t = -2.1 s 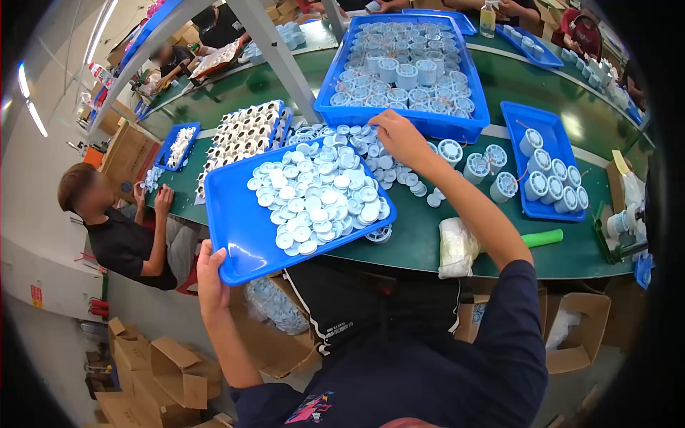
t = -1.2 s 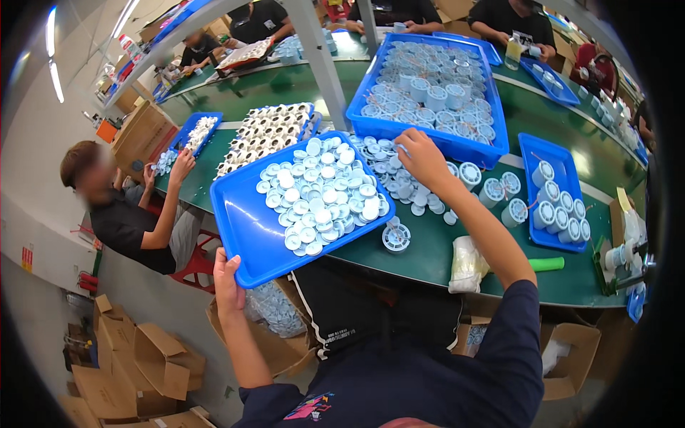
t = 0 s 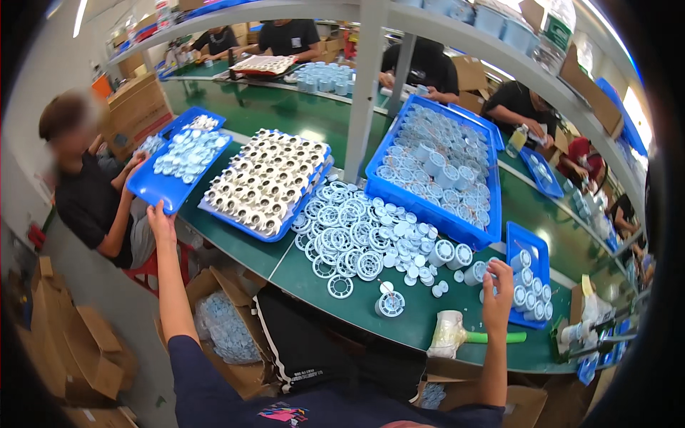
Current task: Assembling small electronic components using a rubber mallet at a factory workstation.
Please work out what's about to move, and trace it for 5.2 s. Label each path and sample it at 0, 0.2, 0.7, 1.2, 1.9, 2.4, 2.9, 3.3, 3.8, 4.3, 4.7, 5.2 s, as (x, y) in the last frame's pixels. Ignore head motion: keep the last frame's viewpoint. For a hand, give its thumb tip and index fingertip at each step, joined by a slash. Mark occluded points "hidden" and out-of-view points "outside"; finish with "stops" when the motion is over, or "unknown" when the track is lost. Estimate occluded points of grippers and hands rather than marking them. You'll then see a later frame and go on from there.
blue tray of small pale discs: (180, 169) (184, 169) (182, 161) (206, 163) stops
light blue cylindrical housing with wire: (391, 305) (391, 305) (391, 305) (391, 305) (388, 311) (391, 317) stops
small white disc cap: hidden hidden hidden (431, 288) (408, 314) (409, 312) (410, 311) (411, 310) (396, 316) stops
light blue spoked ring: hidden hidden hidden hidden hidden hidden hidden hidden hidden hidden (368, 261) (384, 270)
left hand: (158, 199)/(156, 198) (161, 199)/(161, 198) (165, 192)/(159, 204) (393, 328)/(388, 299) (384, 323)/(390, 300) (380, 329)/(398, 303) (384, 335)/(404, 303) (390, 338)/(396, 303) (395, 329)/(384, 302) (394, 329)/(383, 300) (389, 330)/(381, 309) (397, 330)/(384, 303)
right hand: (487, 276)/(491, 264) (494, 288)/(495, 279) (467, 298)/(471, 289) (432, 294)/(434, 285) (415, 332)/(414, 319) (412, 332)/(409, 319) (411, 330)/(410, 321) (408, 323)/(415, 309) (362, 284)/(374, 263) (357, 276)/(360, 257) (360, 275)/(361, 256) (380, 286)/(386, 257)

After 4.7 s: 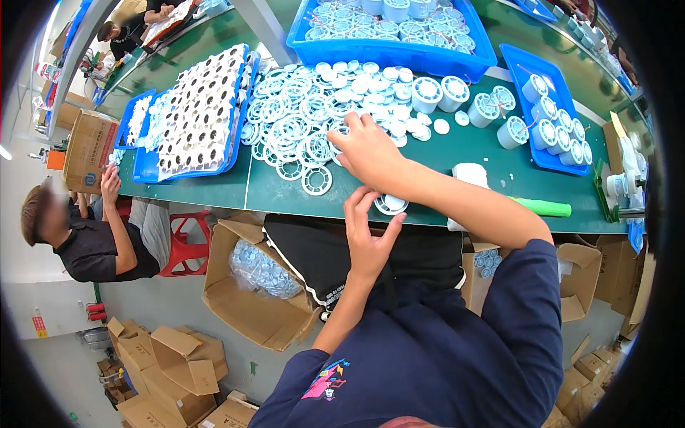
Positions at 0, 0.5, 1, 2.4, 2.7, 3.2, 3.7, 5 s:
mallet with green handle and wrapped head: (475, 180) (475, 180) (475, 180) (485, 201) (481, 150) (485, 177) (438, 229) (472, 190)
light blue cylindrical housing with wire: (392, 201) (392, 201) (392, 197) (397, 193) (403, 191) (404, 191) (396, 189) (397, 186)
small white disc cap: (395, 201) (395, 201) (395, 201) (399, 192) (404, 189) (404, 190) (401, 185) (396, 185)
light blue spoked ring: (345, 139) (354, 144) (385, 197) (398, 192) (403, 190) (403, 190) (399, 184) (396, 185)
left hand: (399, 214)/(377, 192) (409, 210)/(378, 183) (409, 214)/(370, 183) (418, 213)/(388, 176) (423, 208)/(391, 173) (418, 209)/(386, 173) (417, 205)/(371, 168) (413, 209)/(383, 179)
right hand: (344, 159)/(334, 137) (362, 165)/(354, 127) (404, 218)/(384, 177) (498, 223)/(496, 187) (488, 176)/(484, 167) (488, 205)/(487, 187) (463, 243)/(443, 199) (493, 201)/(487, 168)

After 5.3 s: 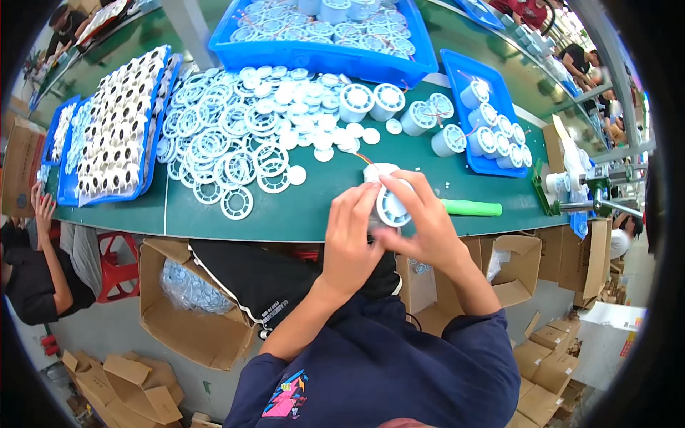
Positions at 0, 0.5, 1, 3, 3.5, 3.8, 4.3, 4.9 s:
light blue cylindrical housing with wire: (392, 203) (488, 156) (484, 150) hidden hidden hidden hidden hidden
small white disc cap: (396, 203) (493, 154) (489, 149) hidden hidden hidden hidden hidden
light blue spoked ring: (396, 203) (493, 154) (489, 149) hidden hidden hidden hidden hidden
light blue cylindrical housing with wire: (418, 118) (418, 118) (418, 118) (418, 118) (417, 110) (317, 192) (324, 196) (327, 198)
left hand: (391, 225)/(376, 186) (338, 220)/(332, 205) (340, 218)/(337, 207) (342, 219)/(340, 211) (347, 226)/(341, 206) (334, 218)/(296, 188) (347, 227)/(331, 205) (333, 218)/(319, 187)
right hand: (376, 230)/(384, 177) (482, 152)/(497, 139) (384, 123)/(396, 85) (474, 122)/(495, 110) (414, 124)/(416, 97) (329, 217)/(299, 175) (332, 157)/(324, 137) (328, 148)/(324, 134)

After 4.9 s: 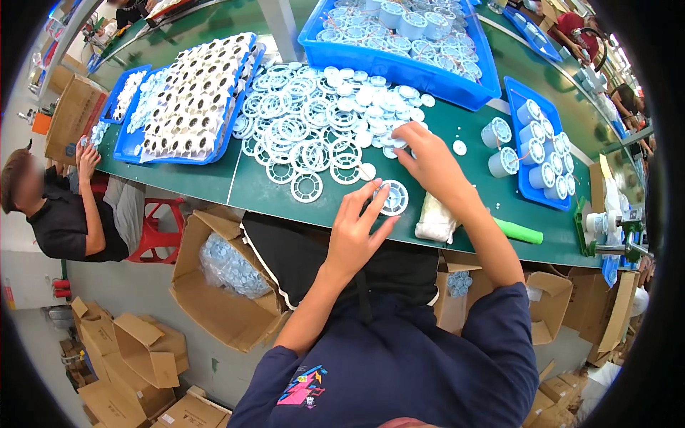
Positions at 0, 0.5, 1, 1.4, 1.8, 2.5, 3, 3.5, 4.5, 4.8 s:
small white disc cap: (398, 142) (386, 197) stops
light blue spoked ring: hidden hidden (348, 149) (421, 136) (477, 180) (433, 184) (480, 178) (487, 185) (474, 188) (468, 194)
left hand: (392, 218)/(386, 186) (395, 218)/(375, 182) (405, 210)/(378, 184) stops
right hand: (398, 152)/(396, 139) (387, 212)/(390, 199) (347, 170)/(353, 154) (435, 137)/(430, 126) (479, 185)/(484, 164) (427, 204)/(434, 164) (466, 180)/(484, 160) (482, 203)/(482, 175) (473, 190)/(480, 171) (476, 200)/(472, 173)

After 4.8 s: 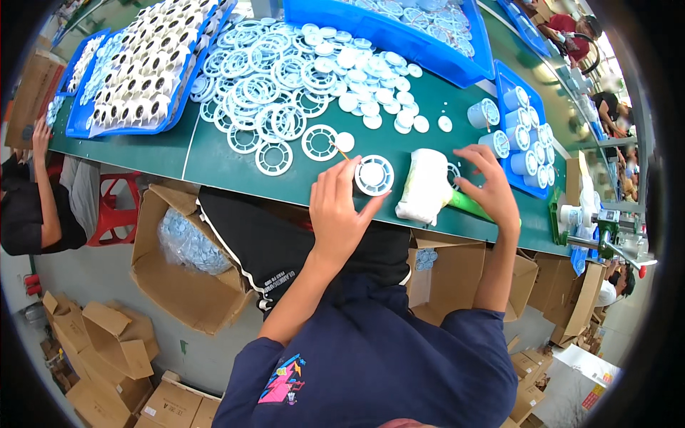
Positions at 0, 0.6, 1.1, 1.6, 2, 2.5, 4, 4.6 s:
mallet with green handle and wrapped head: (437, 190) (437, 190) (437, 190) (437, 190) (437, 190) (437, 190) (467, 171) (460, 163)
small white disc cap: (371, 174) (371, 174) (371, 174) (371, 174) (371, 174) (375, 175) (382, 172) (385, 172)
light blue spoked ring: (449, 174) (456, 158) (375, 180) (376, 175) (377, 175) (378, 175) (385, 171) (387, 171)
left hand: (380, 191)/(357, 159) (380, 193)/(356, 161) (373, 200)/(356, 161) (377, 196)/(359, 160) (377, 198)/(359, 160) (393, 191)/(360, 154) (392, 192)/(365, 141) (394, 194)/(366, 141)
right hand: (458, 181)/(456, 153) (452, 174)/(460, 147) (380, 208)/(372, 159) (381, 200)/(373, 151) (381, 202)/(371, 155) (379, 200)/(370, 152) (466, 191)/(459, 203) (465, 182)/(458, 185)

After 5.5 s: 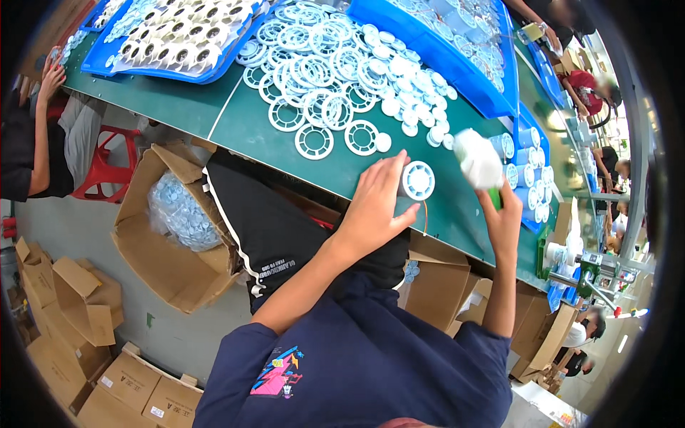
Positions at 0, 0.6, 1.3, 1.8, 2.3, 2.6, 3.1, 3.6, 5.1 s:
mallet with green handle and wrapped head: (482, 167) (475, 193) stops
light blue cylindrical housing with wire: (416, 181) (418, 180) (519, 189) hidden hidden hidden hidden hidden hidden
light blue cylindrical housing with wire: (503, 146) (503, 146) (503, 146) (497, 146) (401, 156) (399, 167) (398, 169) (398, 169) (359, 181)
light blue cylindrical housing with wire: (510, 175) (510, 175) (510, 175) (510, 175) (408, 183) (413, 196) (411, 193) (424, 221) (403, 176)
left hand: (414, 206)/(403, 151) (406, 202)/(405, 162) (400, 201)/(404, 178) (402, 202)/(406, 178) (383, 200)/(384, 168) (382, 202)/(391, 170) (383, 193)/(389, 149) (384, 208)/(367, 164) (370, 200)/(344, 156)
right hand: (478, 192)/(487, 167) (405, 192)/(416, 157) (508, 180)/(530, 169) (489, 146)/(505, 133) (385, 173)/(409, 136) (389, 192)/(412, 153) (383, 184)/(410, 153) (422, 200)/(440, 165) (386, 195)/(409, 157)

